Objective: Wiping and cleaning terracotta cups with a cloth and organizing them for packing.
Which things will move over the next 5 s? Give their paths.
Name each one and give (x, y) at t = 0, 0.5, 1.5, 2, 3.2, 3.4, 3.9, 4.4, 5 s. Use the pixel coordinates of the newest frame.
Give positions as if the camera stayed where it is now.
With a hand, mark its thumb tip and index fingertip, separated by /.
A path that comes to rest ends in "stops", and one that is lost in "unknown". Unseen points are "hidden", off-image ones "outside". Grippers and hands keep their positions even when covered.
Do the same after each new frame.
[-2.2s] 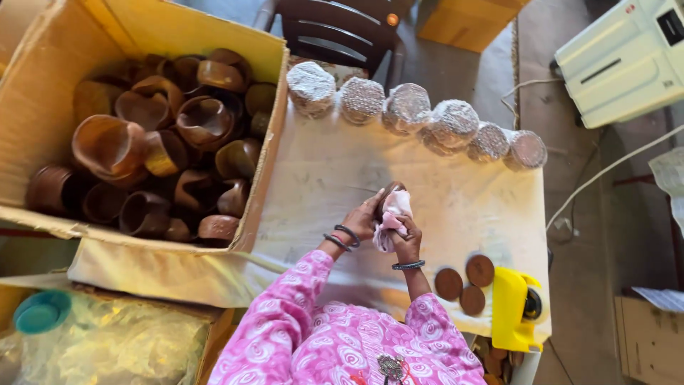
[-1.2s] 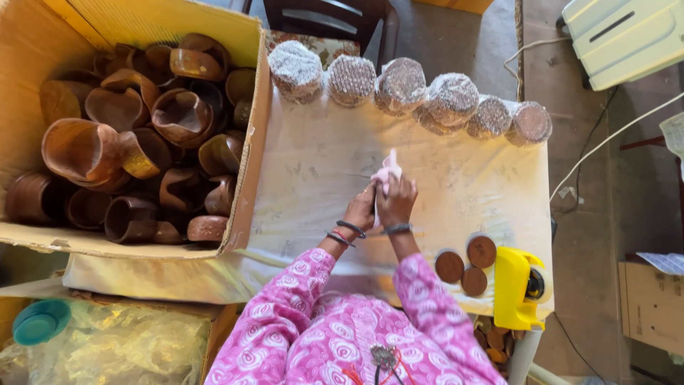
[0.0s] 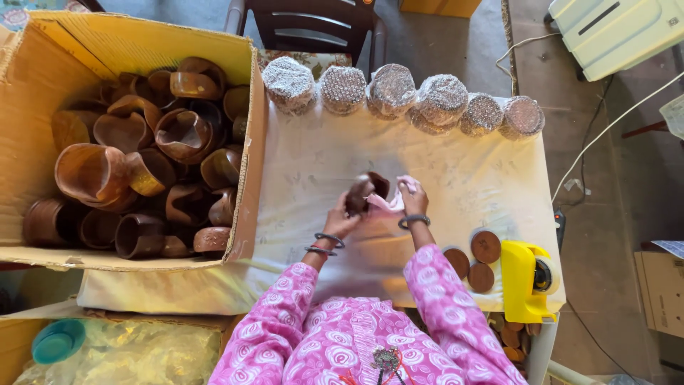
brown terracotta cup: (367, 192) (377, 175) (384, 183) (363, 186) (371, 194) (370, 201) (366, 200) (370, 189) (389, 185)
pink cloth: (391, 198) (393, 176) (377, 215) (399, 210) (359, 199) (364, 190) (380, 186) (372, 203) (384, 203)
left hand: (363, 213)/(351, 187) (372, 185)/(364, 163) (379, 189)/(385, 171) (346, 182)/(344, 167) (347, 194)/(348, 183) (352, 196)/(351, 182) (352, 193)/(351, 180) (349, 190)/(350, 183) (385, 197)/(372, 171)
right hand: (400, 182)/(406, 178) (385, 187)/(397, 171) (375, 216)/(380, 200) (386, 224)/(414, 202) (365, 214)/(361, 206) (367, 204)/(365, 197) (377, 207)/(372, 196) (368, 215)/(369, 204) (384, 205)/(382, 189)

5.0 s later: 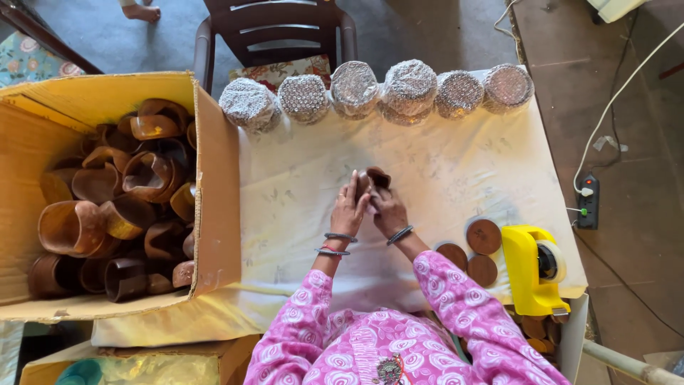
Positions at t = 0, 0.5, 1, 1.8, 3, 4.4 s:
brown terracotta cup: (372, 183) (373, 174) (368, 181) (376, 186) (377, 189) (361, 196)
pink cloth: (371, 201) (373, 182) (385, 180) (415, 175) (410, 172) (365, 172)
left hand: (369, 196)/(353, 171) (369, 185)/(369, 164) (372, 198)/(354, 169) (377, 206)/(362, 179) (381, 211)/(361, 173) (370, 211)/(349, 175)
right hand: (372, 203)/(367, 188) (369, 196)/(368, 181) (385, 193)/(385, 184) (415, 165)/(418, 158) (404, 178)/(409, 173) (365, 177)/(368, 171)

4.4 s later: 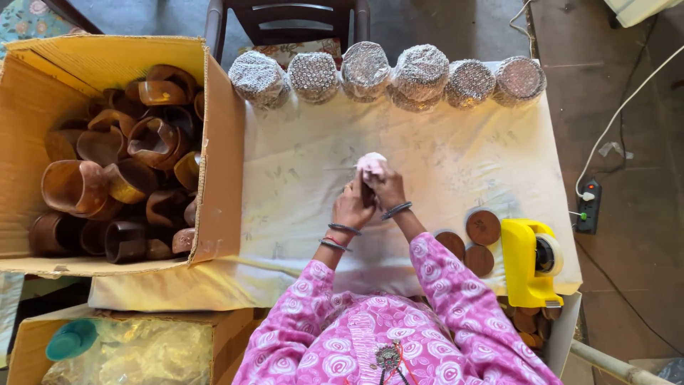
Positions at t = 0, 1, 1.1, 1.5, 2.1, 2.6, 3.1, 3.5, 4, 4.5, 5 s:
brown terracotta cup: (366, 189) (363, 183) (365, 182) (367, 180) (355, 197) (372, 214) (375, 220) (356, 196) (358, 195) (356, 189) (347, 187)
pink cloth: (371, 166) (372, 183) (372, 183) (376, 183) (404, 191) (379, 182) (389, 194) (409, 199) (400, 187) (396, 178) (370, 165)
left hand: (373, 206)/(355, 168) (369, 178)/(360, 157) (371, 178)/(362, 156) (371, 178)/(365, 158) (337, 186)/(334, 175) (356, 194)/(360, 180) (364, 200)/(362, 187) (339, 186)/(333, 174) (341, 185)/(334, 174) (338, 183)/(335, 174) (337, 193)/(334, 181)
right hand: (371, 172)/(374, 165) (365, 191)/(363, 184) (367, 190)/(365, 183) (368, 193)/(366, 182) (408, 195)/(406, 191) (381, 183)/(376, 178) (386, 194)/(395, 188) (420, 199)/(420, 182) (391, 204)/(409, 179) (396, 193)/(396, 187) (369, 172)/(370, 168)

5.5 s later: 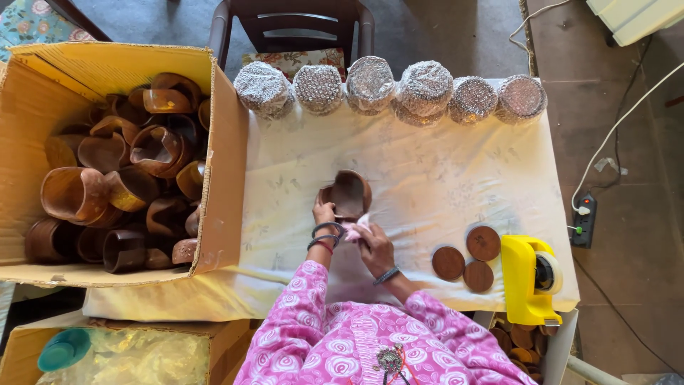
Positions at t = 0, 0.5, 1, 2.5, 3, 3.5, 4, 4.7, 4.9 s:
brown terracotta cup: (347, 196) (357, 205) (358, 206) (373, 195) (372, 186) (366, 196) (369, 205) (373, 207) (379, 208)
pink cloth: (356, 229) (366, 182) (377, 206) (394, 221) (365, 184) (383, 200) (379, 176) (385, 188) (391, 189)
left hand: (332, 205)/(323, 186) (338, 208)/(338, 183) (337, 208)/(334, 184) (368, 189)/(370, 185) (351, 179)/(361, 185) (337, 181)/(351, 190) (359, 183)/(362, 202) (359, 190)/(361, 206) (371, 202)/(369, 209)
right hand: (362, 233)/(360, 221) (369, 190)/(366, 175) (374, 209)/(382, 208) (390, 221)/(399, 203) (359, 198)/(361, 184) (376, 199)/(386, 185) (380, 184)/(382, 178) (383, 178)/(379, 182) (387, 183)/(380, 189)

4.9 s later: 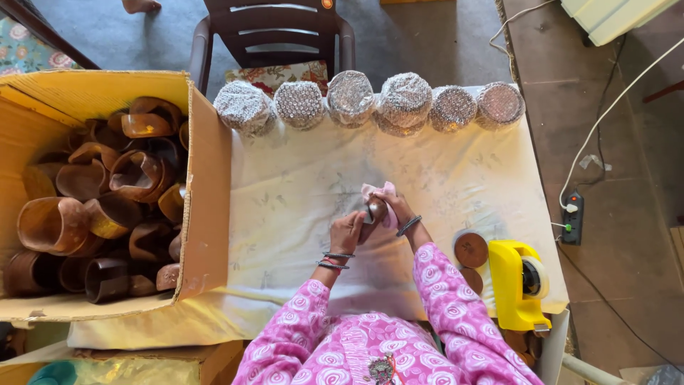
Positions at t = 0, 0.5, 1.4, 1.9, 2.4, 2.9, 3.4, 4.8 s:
brown terracotta cup: (371, 218) (365, 209) (362, 191) (348, 200) (366, 199) (360, 210) (359, 224) (359, 205)
pink cloth: (382, 199) (373, 191) (370, 203) (369, 193) (390, 190) (358, 183) (356, 195) (378, 194)
left hand: (362, 213)/(361, 220) (378, 228)/(373, 214) (374, 218)/(372, 200) (362, 226)/(359, 196) (371, 223)/(370, 203) (368, 231)/(360, 222) (366, 239)/(363, 233) (364, 222)/(346, 208)
right hand: (378, 193)/(371, 199) (366, 203)/(369, 191) (365, 216)/(366, 197) (363, 178)/(360, 182) (387, 196)/(387, 188) (357, 181)/(361, 182) (349, 206)/(351, 196) (369, 177)/(365, 181)

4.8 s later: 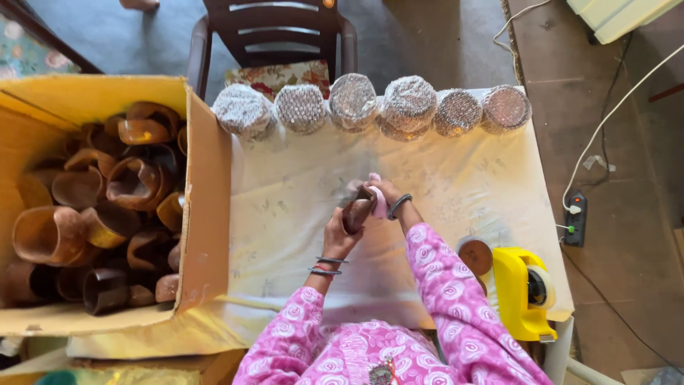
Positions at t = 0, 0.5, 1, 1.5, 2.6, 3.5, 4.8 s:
brown terracotta cup: (358, 209) (356, 214) (364, 211) (371, 196) (360, 212) (357, 201) (345, 202)
pink cloth: (377, 196) (371, 194) (371, 194) (351, 199) (381, 197) (371, 183) (356, 186)
left hand: (362, 226)/(344, 212) (358, 228)/(344, 215) (368, 229)/(358, 213) (366, 224)/(358, 216) (366, 234)/(357, 218) (362, 221)/(349, 203) (323, 188)/(343, 188)
right hand: (369, 178)/(364, 182) (369, 182)/(363, 183) (363, 181)/(366, 187) (342, 212)/(342, 198) (376, 178)/(374, 183) (374, 174)/(368, 175) (352, 189)/(351, 169)

